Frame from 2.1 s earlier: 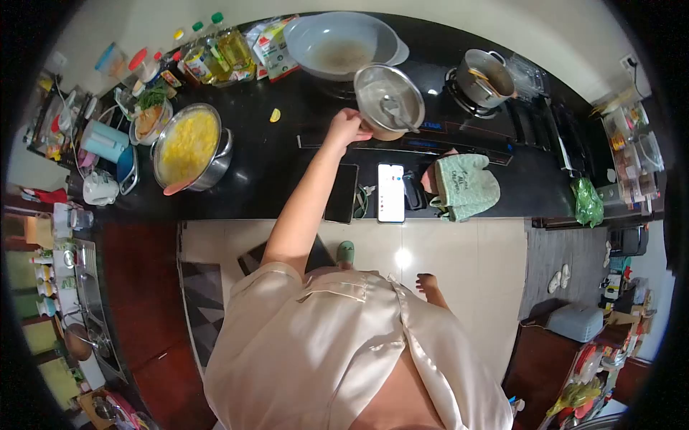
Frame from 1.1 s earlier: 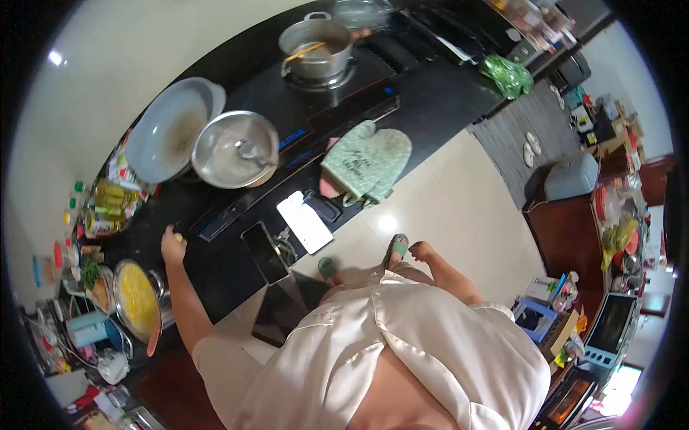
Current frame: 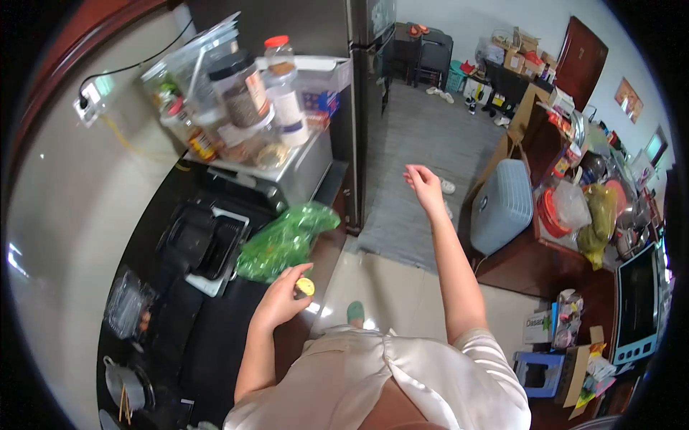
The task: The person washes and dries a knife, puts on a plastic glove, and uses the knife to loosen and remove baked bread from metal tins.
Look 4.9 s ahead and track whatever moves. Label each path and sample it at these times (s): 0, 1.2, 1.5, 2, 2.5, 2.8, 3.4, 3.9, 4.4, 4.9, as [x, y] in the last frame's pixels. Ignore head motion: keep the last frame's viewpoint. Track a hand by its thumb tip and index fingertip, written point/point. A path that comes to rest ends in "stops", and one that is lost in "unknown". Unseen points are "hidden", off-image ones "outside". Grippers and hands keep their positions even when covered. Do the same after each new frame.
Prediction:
yellow lemon piece: [306, 286] [389, 59] [417, 81] hidden hidden hidden hidden hidden hidden hidden
dark refrigerator door: [375, 118] [406, 87] [419, 97] [366, 84] [355, 128] stops
left hand: [312, 300]/[310, 267] [400, 58]/[393, 38] [419, 77]/[422, 66] [425, 90]/[414, 73] [389, 76]/[376, 69] [450, 93]/[446, 87] [629, 242]/[627, 241] [662, 253]/[665, 239] [662, 265]/[666, 253] unknown
right hand: [411, 169]/[407, 171] [435, 49]/[429, 54] [454, 55]/[446, 59] [416, 56]/[413, 50] [451, 237]/[452, 241] [464, 346]/[457, 348] [523, 376]/[520, 378] [618, 320]/[613, 320] unknown

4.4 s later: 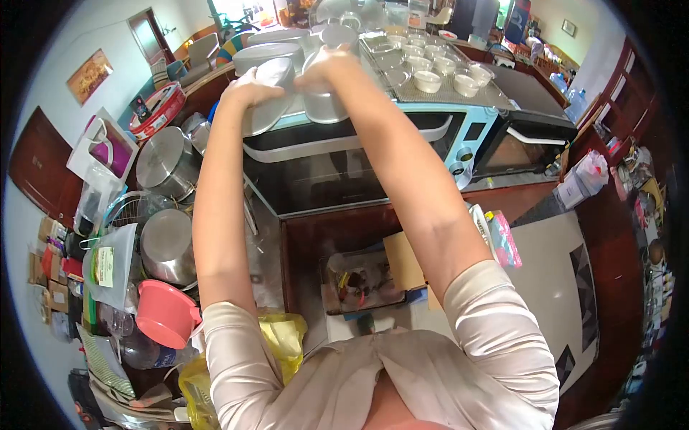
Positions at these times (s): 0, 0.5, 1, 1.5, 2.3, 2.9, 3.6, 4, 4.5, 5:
oval metal tin of bread: [267, 95] [250, 80] [361, 418] outside hidden hidden hidden hidden hidden hidden
oval metal tin of bread: [326, 95] [345, 70] [432, 343] outside hidden hidden hidden hidden hidden hidden
left hand: [285, 98]/[251, 69] [256, 77]/[222, 57] outside/[337, 408] outside unknown
right hand: [299, 81]/[332, 54] [333, 51]/[355, 36] [449, 308]/[418, 320] outside unknown

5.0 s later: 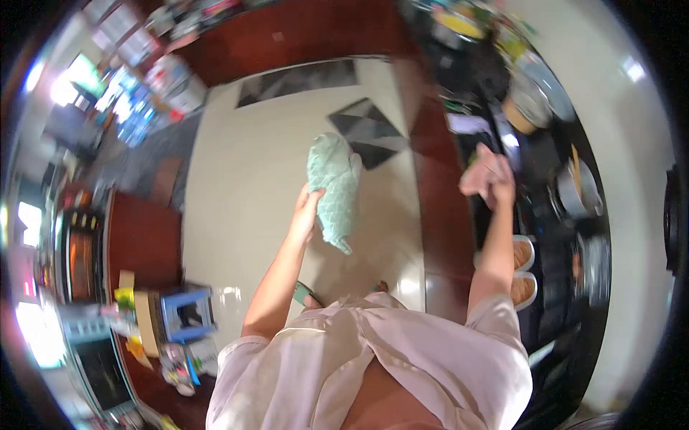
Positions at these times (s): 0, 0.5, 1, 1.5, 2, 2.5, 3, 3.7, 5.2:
green oven mitts: [334, 188] [157, 307] [114, 346] [97, 316] hidden hidden hidden hidden hidden
pink cloth: [481, 174] [494, 179] stops
left hand: [320, 188]/[324, 180] [153, 315]/[156, 307] [114, 351]/[115, 352] [103, 276]/[101, 275] [131, 215]/[133, 210] [162, 100]/[165, 103] [232, 46]/[235, 44] outside outside
right hand: [496, 180]/[501, 170] [240, 259]/[239, 249] [221, 247]/[227, 245] [170, 252]/[174, 250] [239, 243]/[242, 244] [203, 133]/[205, 135] [301, 102]/[302, 107] outside outside

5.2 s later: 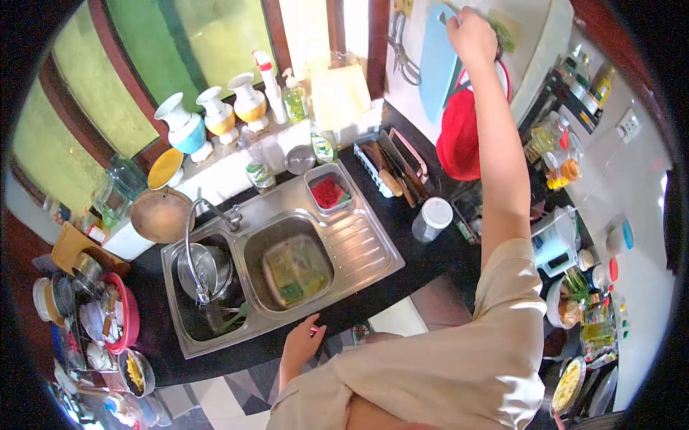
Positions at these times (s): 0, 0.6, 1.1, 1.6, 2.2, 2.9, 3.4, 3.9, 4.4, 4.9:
light blue cutting board: [437, 62] [433, 423] outside hidden hidden hidden hidden hidden hidden hidden
left hand: [324, 330]/[317, 316] [365, 407]/[384, 399] outside unknown
right hand: [452, 18]/[461, 18] outside outside unknown

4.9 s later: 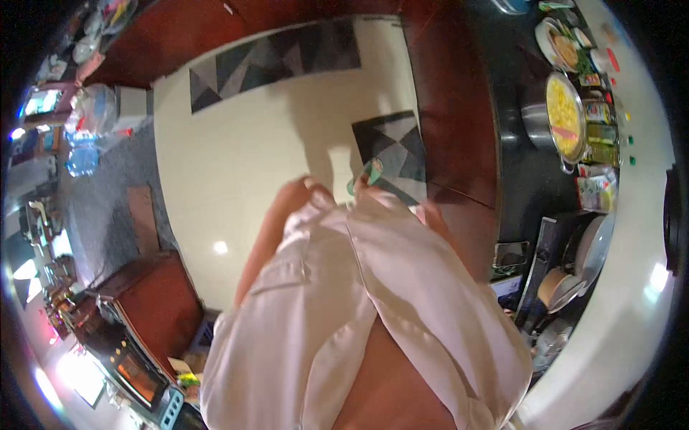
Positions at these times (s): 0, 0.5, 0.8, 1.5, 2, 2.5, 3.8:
left hand: [314, 186]/[312, 180] [249, 59]/[252, 59] [199, 13]/[199, 13] outside outside outside outside
right hand: [418, 194]/[416, 197] [377, 65]/[381, 67] [346, 59]/[347, 66] outside outside outside outside

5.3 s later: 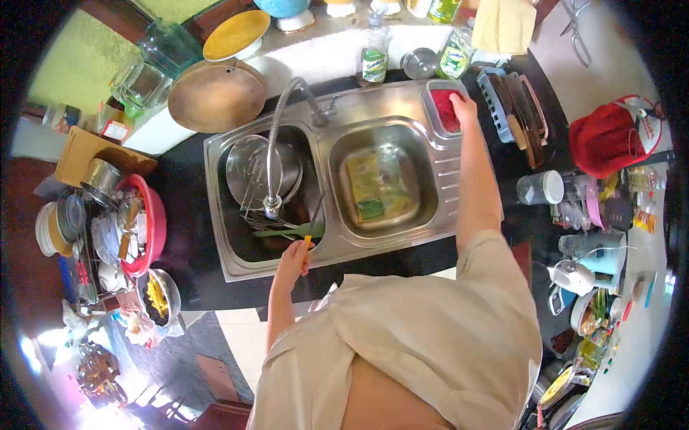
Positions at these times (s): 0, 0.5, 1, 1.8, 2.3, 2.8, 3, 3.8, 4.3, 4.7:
yellow-handled knife: [311, 231] [309, 215] [298, 207] [297, 220] [290, 229] [271, 241] [278, 235] [292, 213] [282, 230] [274, 243]
red scrubbing cloth: [446, 107] [367, 176] [301, 219] [294, 221] [301, 216] [312, 192] [330, 203] [351, 224] stops
left hand: [304, 242]/[312, 246] [311, 228]/[306, 229] [297, 236]/[294, 235] [295, 240]/[294, 239] [286, 243]/[292, 250] [269, 259]/[274, 264] [269, 248]/[273, 247] [291, 225]/[288, 224] [301, 211]/[303, 218] [268, 241]/[278, 246]
right hand: [448, 100]/[448, 98] [380, 169]/[368, 164] [298, 219]/[296, 219] [293, 219]/[292, 222] [296, 209]/[298, 211] [310, 189]/[316, 192] [331, 201]/[336, 199] [322, 100]/[330, 92] [300, 187]/[304, 183] [274, 213]/[278, 218]

